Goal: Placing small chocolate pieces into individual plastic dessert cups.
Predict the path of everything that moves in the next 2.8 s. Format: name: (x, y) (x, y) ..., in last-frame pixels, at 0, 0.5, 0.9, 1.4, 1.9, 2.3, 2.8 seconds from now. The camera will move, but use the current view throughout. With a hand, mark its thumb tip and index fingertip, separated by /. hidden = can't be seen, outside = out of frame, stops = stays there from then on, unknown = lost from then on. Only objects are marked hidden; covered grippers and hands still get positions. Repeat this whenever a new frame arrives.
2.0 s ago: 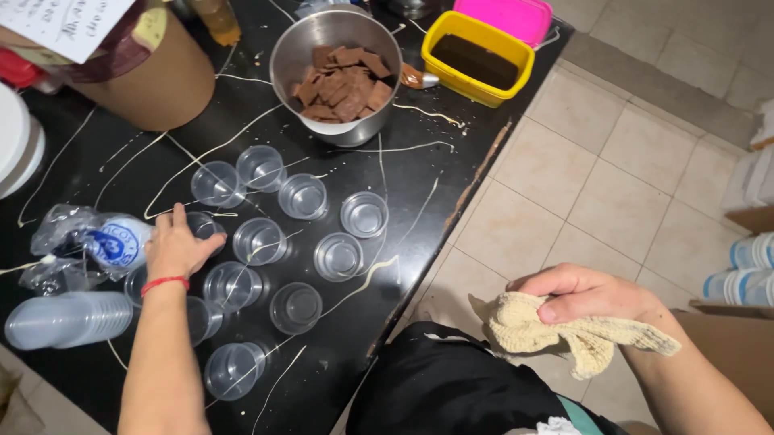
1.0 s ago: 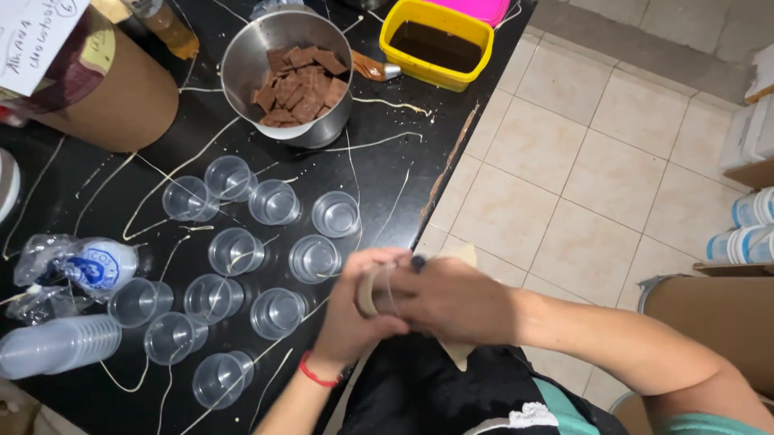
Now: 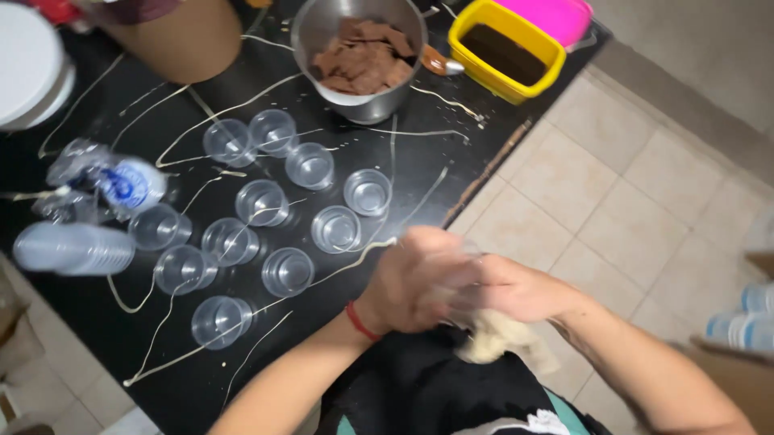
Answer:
cream cloth: (496, 332) (506, 311) (574, 303) (585, 291) (541, 274) (427, 215) (475, 247)
clear plastic cup: (447, 284) (432, 279) (214, 169) (205, 181) stops
clear plastic cup: (157, 227) (157, 227) (157, 227) (146, 240) (166, 196) (375, 255) (411, 248)
left hand: (446, 281)/(457, 243) (431, 296)/(459, 255) (239, 187)/(212, 187) (226, 207)/(181, 185) (201, 211)/(149, 176) (394, 293)/(394, 201) (437, 289)/(426, 219)
right hand: (464, 299)/(447, 295) (475, 279)/(451, 269) (578, 269)/(554, 263) (605, 240)/(578, 236) (546, 229)/(525, 227) (429, 279)/(397, 253) (446, 296)/(417, 272)

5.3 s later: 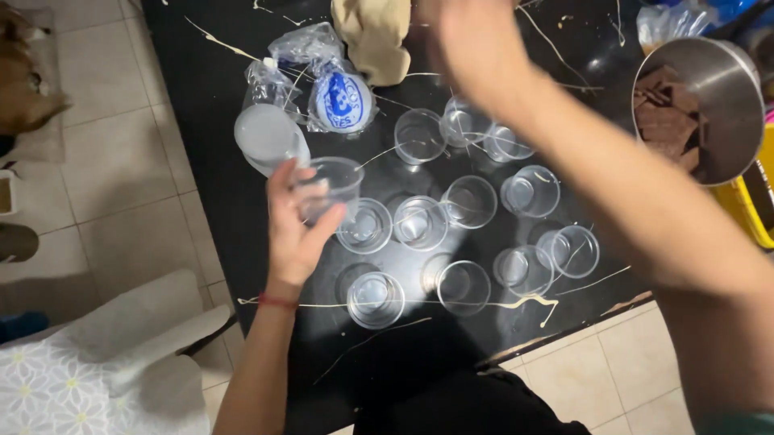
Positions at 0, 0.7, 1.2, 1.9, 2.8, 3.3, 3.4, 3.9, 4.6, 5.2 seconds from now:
clear plastic cup: (327, 187) (367, 153) stops
clear plastic cup: (466, 121) (475, 108) (475, 128) stops
clear plastic cup: (508, 139) (533, 122) (522, 137) (523, 131) stops
clear plastic cup: (526, 269) (526, 269) (526, 269) (526, 269) (541, 262) hidden hidden hidden (529, 270) (529, 270)
clear plastic cup: (420, 224) (420, 224) (420, 224) (420, 208) stops
left hand: (337, 214)/(300, 169) (389, 179)/(364, 148) (405, 173)/(398, 152) (463, 262)/(476, 234) (579, 287)/(589, 268) (727, 162)/(738, 149) (711, 132)/(719, 122) (640, 150)/(655, 117) (656, 148)/(650, 143) (686, 147)/(671, 137)

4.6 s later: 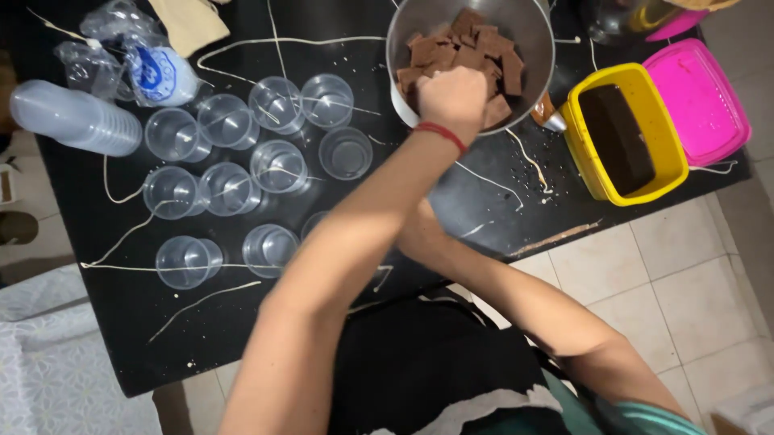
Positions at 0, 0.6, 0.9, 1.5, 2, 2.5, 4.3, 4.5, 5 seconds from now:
clear plastic cup: (276, 104) (276, 104) (276, 104) (276, 104) (276, 98) (287, 108) (286, 118) stops
chocolate piece: hidden (405, 84) (351, 147) (351, 154) stops
chocolate piece: hidden hidden hidden hidden hidden hidden (458, 60) (333, 93) (294, 165)
left hand: (475, 96)/(471, 92) (405, 85)/(397, 76) (345, 147)/(340, 142) (335, 146)/(334, 151) (297, 114)/(295, 91) (278, 109)/(273, 81) (442, 47)/(444, 35) (316, 70)/(312, 63) (279, 157)/(279, 146)
right hand: (377, 220)/(373, 206) (480, 205)/(482, 191) (523, 150)/(528, 138) (456, 91)/(468, 63) (488, 36)/(489, 31) (324, 87)/(318, 83) (329, 234)/(324, 222) (328, 237)/(328, 229) (396, 186)/(393, 169)

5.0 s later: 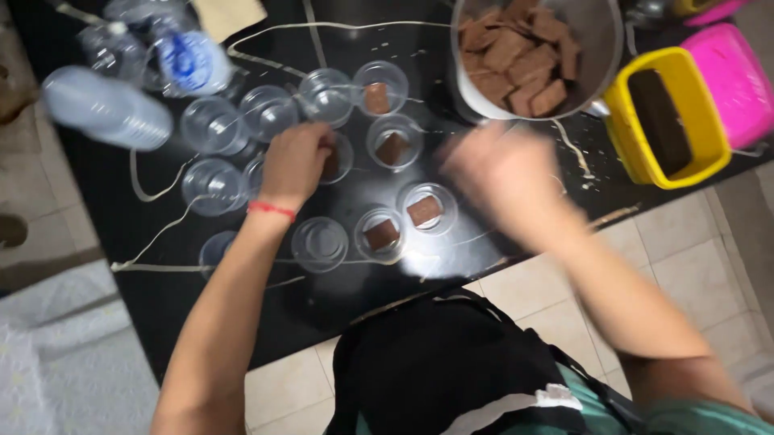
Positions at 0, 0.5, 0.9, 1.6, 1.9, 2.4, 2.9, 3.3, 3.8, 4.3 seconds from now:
clear plastic cup: (327, 97) (327, 97) (327, 97) (327, 97) (327, 97) (327, 97) (327, 97) (327, 97) (327, 97) (322, 126)
clear plastic cup: (213, 186) (213, 186) (213, 186) (213, 186) (213, 186) (213, 186) (213, 186) (203, 193) (208, 214) (231, 225)
chocolate piece: (330, 160) (333, 166) (329, 180) stops
chocolate piece: hidden hidden (409, 51) (317, 109) (329, 128) (329, 128) (329, 128) (329, 128) (329, 128) (320, 138)
chocolate piece: hidden hidden hidden hidden hidden hidden (301, 253) (320, 258) stops
left hand: (328, 150)/(328, 139) (331, 163)/(331, 157) (285, 124)/(286, 114) (299, 100)/(297, 77) (301, 109)/(297, 84) (268, 134)/(250, 105) (257, 278)/(247, 268) (211, 224)/(203, 209) (222, 257)/(209, 217) (260, 254)/(235, 214)
right hand: (460, 174)/(458, 157) (491, 67)/(511, 31) (430, 41)/(424, 29) (326, 109)/(329, 101) (441, 36)/(431, 21) (527, 57)/(500, 44) (296, 256)/(298, 246) (293, 236)/(288, 228) (274, 193)/(219, 165) (323, 167)/(271, 118)

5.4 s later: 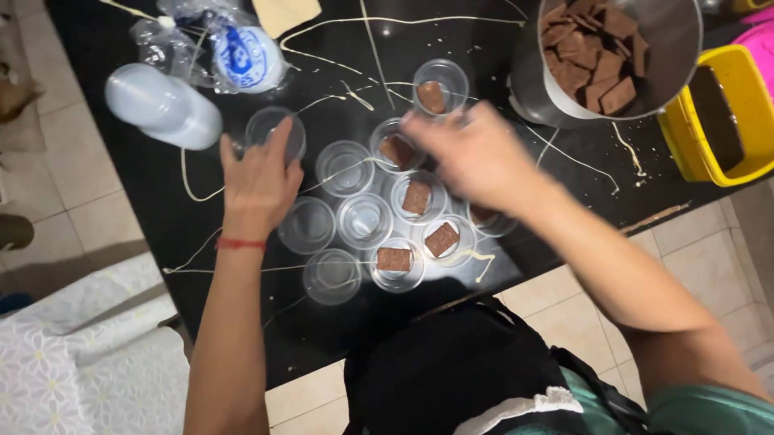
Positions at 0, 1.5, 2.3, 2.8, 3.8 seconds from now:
clear plastic cup: (276, 135) hidden (291, 178) stops
clear plastic cup: (306, 225) (306, 225) (309, 230) (322, 229) (306, 233)
chocolate piece: hidden (420, 56) (330, 230) hidden hidden
left hand: (295, 162)/(287, 118) (435, 57)/(433, 43) (308, 246)/(308, 240) (323, 242)/(322, 240) (648, 11)/(649, 3)
right hand: (449, 163)/(408, 116) (641, 53)/(633, 50) (362, 174)/(354, 167) (458, 178)/(461, 167) (592, 27)/(596, 27)

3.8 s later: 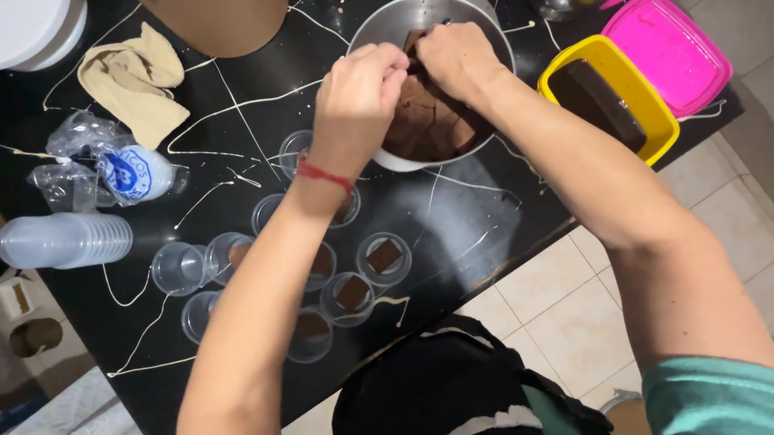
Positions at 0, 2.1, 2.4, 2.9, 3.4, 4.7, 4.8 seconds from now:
clear plastic cup: (234, 359) (234, 359) (234, 359) (234, 359) (234, 359) (236, 380) (225, 386)
chocolate piece: hidden hidden hidden hidden (224, 375) (241, 378) (240, 379)
left hand: (401, 70)/(400, 63) (269, 304)/(262, 302) (282, 294)/(275, 295) (249, 293)/(247, 282) (181, 403)/(161, 397) (247, 382)/(222, 371) (239, 379)/(217, 371)
right hand: (436, 59)/(441, 58) (460, 66)/(457, 56) (467, 90)/(442, 83) (465, 93)/(457, 81) (238, 370)/(226, 359) (456, 76)/(456, 64) (466, 78)/(468, 70)

